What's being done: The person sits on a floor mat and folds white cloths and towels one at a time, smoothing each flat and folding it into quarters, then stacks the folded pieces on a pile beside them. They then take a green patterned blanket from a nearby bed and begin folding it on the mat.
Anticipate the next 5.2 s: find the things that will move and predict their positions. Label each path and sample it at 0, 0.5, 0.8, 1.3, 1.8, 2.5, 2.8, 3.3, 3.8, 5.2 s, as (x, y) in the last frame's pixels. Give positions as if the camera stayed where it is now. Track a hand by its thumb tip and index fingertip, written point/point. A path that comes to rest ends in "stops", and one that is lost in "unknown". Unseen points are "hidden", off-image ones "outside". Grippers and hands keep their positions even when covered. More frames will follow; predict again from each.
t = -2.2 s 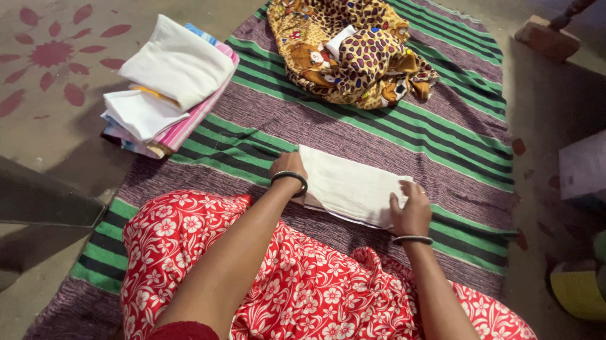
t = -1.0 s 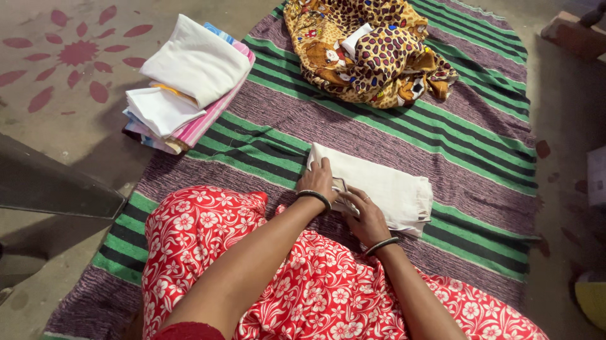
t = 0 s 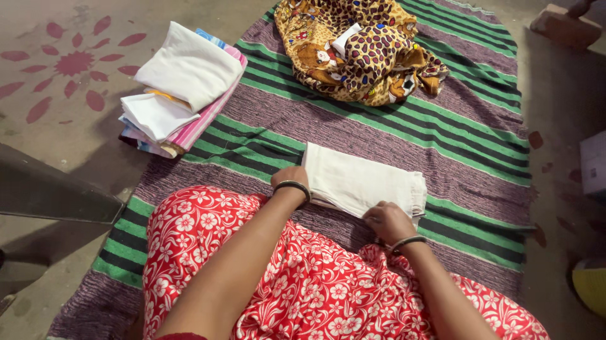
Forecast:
left hand: (299, 178)/(298, 179) (309, 187)/(310, 181) (319, 173)/(321, 169) (345, 181)/(339, 154) (336, 176)/(335, 153) (332, 166)/(320, 146) (326, 162)/(313, 142) (326, 163)/(312, 142) (326, 162)/(312, 142) (314, 157)/(301, 140)
right hand: (368, 221)/(366, 219) (411, 210)/(406, 204) (410, 207)/(414, 198) (375, 204)/(396, 185) (331, 176)/(341, 158) (387, 176)/(408, 164) (392, 176)/(413, 167) (328, 185)/(339, 165) (352, 171)/(365, 156) (395, 184)/(406, 179)

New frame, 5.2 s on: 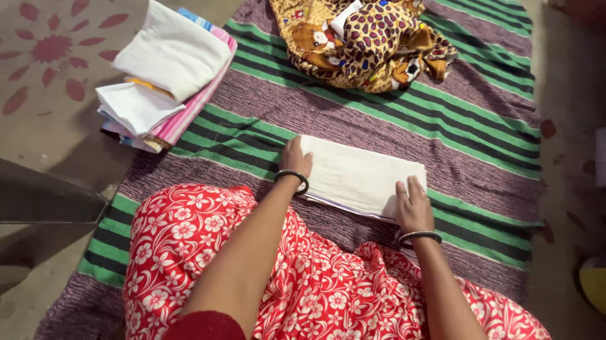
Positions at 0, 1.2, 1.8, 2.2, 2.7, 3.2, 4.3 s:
cream white towel: (360, 179) (394, 171) (397, 187) (402, 188) (390, 188) (389, 189) (370, 182)
left hand: (313, 152)/(298, 134) (411, 195)/(412, 181) (392, 196)/(389, 170) (381, 206)/(388, 177) (378, 213)/(378, 157) (376, 197)/(354, 169) (370, 175)/(371, 155)
right hand: (398, 183)/(410, 176) (415, 171)/(401, 174) (416, 196)/(422, 182) (393, 173)/(405, 154) (386, 181)/(402, 167) (396, 176)/(410, 168) (406, 186)/(386, 170)

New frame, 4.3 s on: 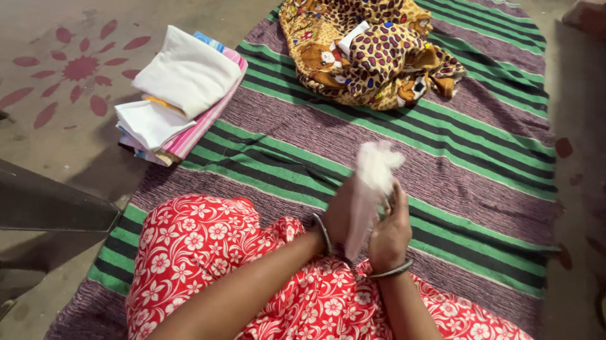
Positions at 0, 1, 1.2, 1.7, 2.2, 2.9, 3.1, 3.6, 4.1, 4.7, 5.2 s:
cream white towel: (369, 194) (271, 105) (221, 100) (202, 98) (181, 114) (184, 109) (160, 106) (175, 86) (188, 71) stops
left hand: (368, 186)/(370, 168) (229, 78)/(242, 71) (156, 71)/(174, 62) (141, 89)/(136, 83) (83, 107)/(81, 103) (93, 101)/(89, 97) (94, 95)/(88, 88) (106, 89)/(103, 88) (183, 66)/(159, 55) (279, 80)/(276, 73) (286, 77)/(294, 77)
right hand: (403, 197)/(385, 181) (257, 108)/(266, 90) (210, 102)/(213, 97) (217, 101)/(215, 99) (206, 84)/(215, 90) (198, 66)/(201, 67) (200, 81)/(189, 94) (158, 62)/(162, 61) (210, 59)/(204, 58) (319, 82)/(320, 79) (332, 88)/(341, 70)

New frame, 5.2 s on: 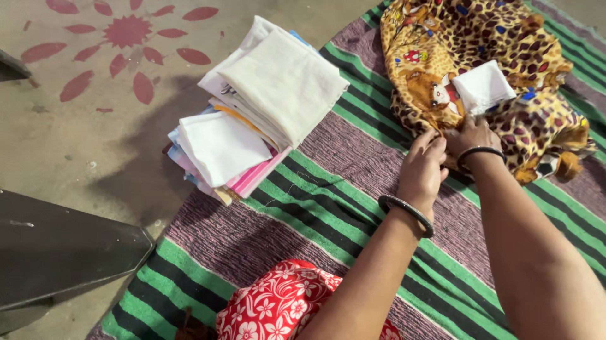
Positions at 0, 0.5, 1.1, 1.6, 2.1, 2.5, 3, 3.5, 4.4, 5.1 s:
white handkerchief with grey stripes: (484, 88) (486, 89) (494, 162) outside outside outside outside outside outside outside
left hand: (438, 142)/(433, 134) (439, 151)/(441, 147) (451, 167)/(455, 168) outside/(488, 319) (538, 329)/(537, 319) (501, 267)/(507, 261) (506, 270)/(517, 260) (501, 269)/(509, 260) (515, 304)/(520, 287) (518, 305)/(515, 279)
right hand: (442, 136)/(458, 116) (443, 144)/(470, 103) (436, 252)/(455, 218) outside outside/(562, 325) (488, 309)/(492, 300) outside/(447, 323) (432, 337)/(426, 328) (512, 326)/(507, 309) (571, 336)/(567, 329)

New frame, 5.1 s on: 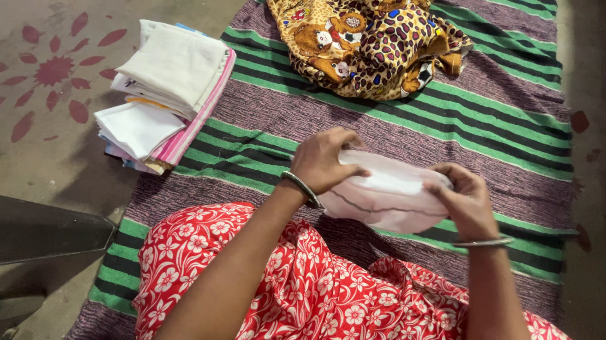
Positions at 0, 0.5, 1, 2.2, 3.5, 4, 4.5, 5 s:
white handkerchief with grey stripes: (383, 194) (394, 168) (441, 89) (391, 162) (404, 167) (422, 95) (373, 156) (363, 170)
left hand: (364, 166)/(358, 148) (301, 125)/(307, 118) (300, 99)/(315, 56) (325, 172)/(328, 169) (298, 118)/(300, 120) (287, 83)/(304, 76) (290, 161)/(288, 161) (276, 169)/(268, 170)
right hand: (427, 182)/(427, 179) (509, 184)/(511, 173) (569, 160)/(576, 131) (415, 201)/(421, 183) (542, 173)/(540, 183) (605, 171)/(587, 160) (472, 189)/(468, 196) (460, 194)/(464, 215)

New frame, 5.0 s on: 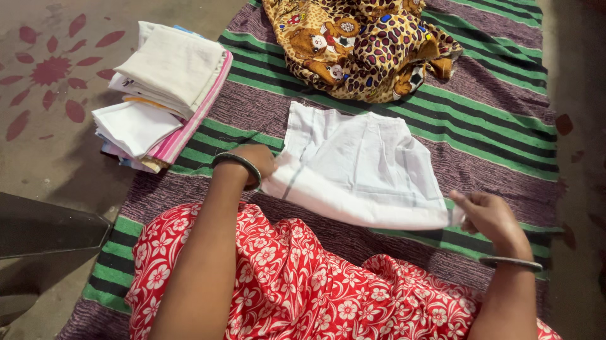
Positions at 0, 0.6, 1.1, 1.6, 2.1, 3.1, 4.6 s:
white handkerchief with grey stripes: (360, 170) (363, 163) (374, 165) (372, 188) (389, 172) (390, 147) (368, 167)
left hand: (275, 168)/(267, 169) (274, 160)/(274, 160) (296, 163)/(289, 167) (306, 150)/(295, 132) (296, 128)/(301, 122) (293, 91)/(291, 95) (282, 166)/(277, 158)
right hand: (454, 195)/(457, 215) (437, 204)/(454, 201) (484, 172)/(480, 172) (454, 185)/(463, 176) (494, 178)/(497, 170) (531, 158)/(525, 152) (450, 207)/(462, 207)

